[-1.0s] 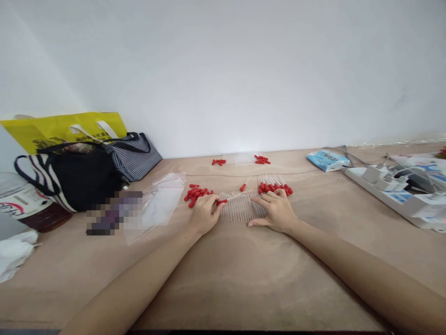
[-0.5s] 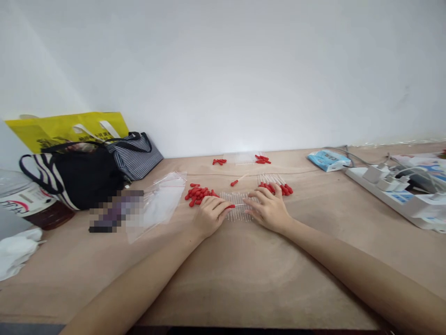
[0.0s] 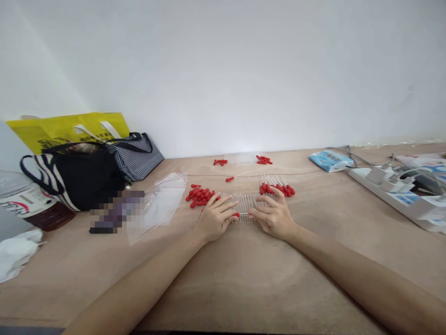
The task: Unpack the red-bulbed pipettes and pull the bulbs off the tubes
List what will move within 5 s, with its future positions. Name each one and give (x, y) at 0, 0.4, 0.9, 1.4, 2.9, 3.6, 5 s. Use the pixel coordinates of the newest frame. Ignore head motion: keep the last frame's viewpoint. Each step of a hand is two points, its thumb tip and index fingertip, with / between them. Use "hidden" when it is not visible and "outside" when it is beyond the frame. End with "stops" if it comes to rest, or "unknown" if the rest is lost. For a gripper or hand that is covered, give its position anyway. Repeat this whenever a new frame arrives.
red rubber bulb: (236, 215) (227, 212) (188, 186) hidden hidden hidden hidden
clear pipette tube: (245, 215) (254, 209) (253, 203) hidden hidden hidden hidden
red rubber bulb: (229, 180) (229, 180) (229, 180) (229, 180) (236, 216) (231, 216) hidden
clear pipette tube: (239, 176) (239, 176) (239, 176) (239, 176) (247, 215) (247, 215) hidden
left hand: (237, 217)/(238, 216) (228, 212)/(231, 212) (189, 189)/(185, 181) (186, 189)/(186, 193) (240, 217)/(240, 210) (231, 215)/(235, 216) (253, 234)/(251, 207)
right hand: (251, 214)/(249, 214) (261, 211)/(259, 210) (256, 203)/(253, 203) (247, 214)/(252, 207) (248, 214)/(244, 210) (257, 215)/(252, 214) (263, 197)/(262, 195)

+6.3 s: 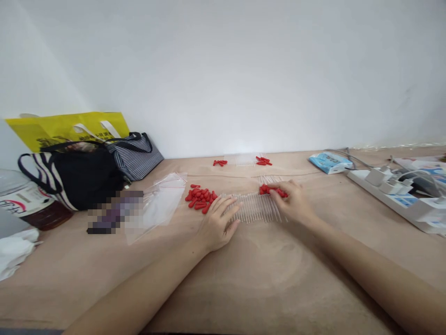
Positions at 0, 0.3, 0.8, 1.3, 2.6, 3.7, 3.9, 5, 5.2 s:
red rubber bulb: (280, 192) (250, 213) (248, 216) (273, 201) hidden hidden hidden hidden hidden
clear pipette tube: (267, 185) (241, 213) (240, 216) (226, 208) (227, 209) hidden hidden hidden hidden
red rubber bulb: hidden hidden hidden hidden (281, 192) (251, 211) (249, 215) (290, 196) (290, 196)
clear pipette tube: hidden hidden hidden hidden hidden (239, 211) (241, 214) (227, 195) (232, 196)
left hand: (237, 220)/(243, 206) (241, 214)/(244, 211) (239, 215)/(239, 219) (226, 209)/(228, 210) (235, 216)/(234, 209) (237, 212)/(238, 212) (238, 213)/(239, 215) (223, 201)/(230, 197) (229, 201)/(235, 200)
right hand: (273, 192)/(267, 189) (258, 214)/(250, 212) (250, 216)/(252, 218) (274, 204)/(272, 205) (276, 192)/(279, 193) (251, 217)/(248, 208) (249, 215)/(247, 214) (287, 200)/(284, 200) (286, 199)/(286, 201)

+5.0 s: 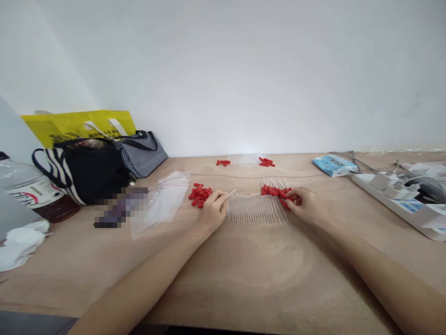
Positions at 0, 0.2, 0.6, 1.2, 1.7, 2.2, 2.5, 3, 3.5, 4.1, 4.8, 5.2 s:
clear pipette tube: (229, 195) (235, 196) (237, 201) hidden hidden hidden hidden hidden hidden hidden hidden hidden
red rubber bulb: hidden hidden hidden (282, 187) (251, 210) (249, 216) (251, 218) (255, 219) (286, 199) hidden hidden hidden
clear pipette tube: hidden hidden hidden (273, 181) (241, 210) (243, 216) (245, 217) (247, 216) (226, 195) (238, 201) hidden hidden
red rubber bulb: hidden hidden hidden hidden hidden hidden hidden hidden hidden hidden (293, 187) (257, 206)
clear pipette tube: hidden hidden hidden hidden hidden hidden hidden hidden hidden hidden (286, 178) (246, 206)
left hand: (226, 200)/(232, 196) (231, 200)/(238, 200) (239, 207)/(241, 207) (236, 206)/(237, 202) (241, 210)/(243, 210) (242, 213)/(245, 216) (245, 216)/(247, 217) (245, 217)/(249, 217) (224, 198)/(229, 190) (238, 207)/(243, 208) (247, 214)/(245, 200) (242, 208)/(244, 202)
right hand: (289, 201)/(286, 200) (288, 200)/(288, 202) (288, 195)/(287, 198) (281, 190)/(283, 193) (256, 215)/(252, 208) (254, 216)/(253, 217) (256, 219)/(255, 221) (261, 221)/(260, 226) (287, 199)/(286, 199) (293, 189)/(298, 188) (294, 185)/(293, 188) (262, 207)/(258, 206)

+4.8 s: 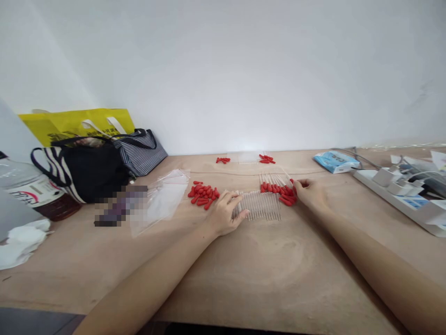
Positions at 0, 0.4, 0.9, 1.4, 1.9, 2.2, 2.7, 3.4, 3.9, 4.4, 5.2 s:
red rubber bulb: (293, 184) (257, 203) (254, 212) (282, 193) (291, 196) hidden hidden hidden hidden hidden hidden
clear pipette tube: (286, 175) (246, 203) (246, 212) (227, 195) (240, 193) (246, 199) hidden hidden hidden hidden hidden
red rubber bulb: hidden hidden hidden hidden hidden hidden hidden (277, 192) (256, 214) (256, 217) (302, 189)
clear pipette tube: hidden hidden hidden hidden hidden hidden hidden (261, 186) (248, 213) (248, 216) (240, 190)
left hand: (246, 212)/(244, 198) (241, 206)/(243, 199) (243, 211)/(244, 213) (223, 200)/(229, 194) (239, 199)/(244, 198) (249, 205)/(250, 209) (254, 217)/(250, 208) (235, 208)/(236, 191) (245, 213)/(247, 214) (243, 214)/(246, 216) (236, 195)/(243, 191)
right hand: (294, 182)/(293, 185) (261, 205)/(257, 204) (256, 213)/(253, 212) (282, 193)/(278, 190) (291, 195)/(293, 195) (285, 197)/(289, 198) (294, 184)/(300, 192) (270, 191)/(274, 193) (254, 218)/(254, 214) (256, 218)/(259, 218) (297, 191)/(298, 191)

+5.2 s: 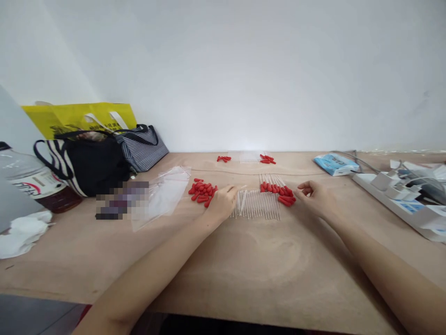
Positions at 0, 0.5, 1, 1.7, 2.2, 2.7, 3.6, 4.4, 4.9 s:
red rubber bulb: hidden hidden hidden hidden hidden (283, 190) (260, 210) stops
left hand: (236, 193)/(243, 190) (250, 206)/(248, 209) (247, 228)/(253, 201) (252, 225)/(252, 205) (252, 226)/(252, 206) (252, 225)/(251, 208) (250, 210)/(252, 208) stops
right hand: (296, 192)/(297, 191) (292, 193)/(293, 197) (291, 190)/(291, 192) (290, 183)/(294, 190) (282, 185)/(291, 188) (280, 187)/(288, 192) (257, 211)/(258, 209) (262, 211)/(260, 214) (265, 213)/(261, 214)

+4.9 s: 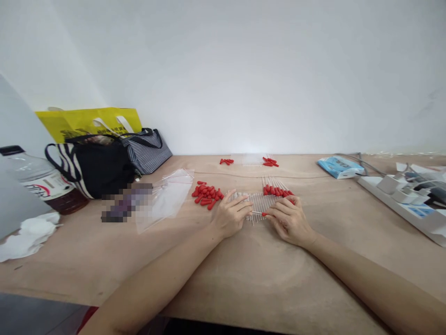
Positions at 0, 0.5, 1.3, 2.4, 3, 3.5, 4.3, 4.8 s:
red rubber bulb: (264, 215) (301, 186) (303, 197) hidden hidden hidden hidden hidden
clear pipette tube: (256, 213) (250, 188) (259, 198) hidden hidden hidden hidden hidden
red rubber bulb: hidden hidden hidden (280, 190) (257, 216) (258, 221) (287, 197) (295, 202)
clear pipette tube: hidden hidden hidden (272, 180) (251, 216) (251, 221) (239, 206) (258, 196)
left hand: (251, 211)/(254, 213) (244, 198)/(253, 191) (271, 214)/(263, 215) (246, 216)/(246, 196) (249, 216)/(252, 216) (247, 219)/(250, 221) (239, 210)/(244, 207) (255, 205)/(260, 206)
right hand: (268, 216)/(265, 217) (299, 190)/(297, 190) (301, 194)/(304, 199) (279, 188)/(279, 190) (258, 218)/(257, 215) (260, 222)/(260, 222) (289, 196)/(285, 196) (294, 208)/(299, 210)

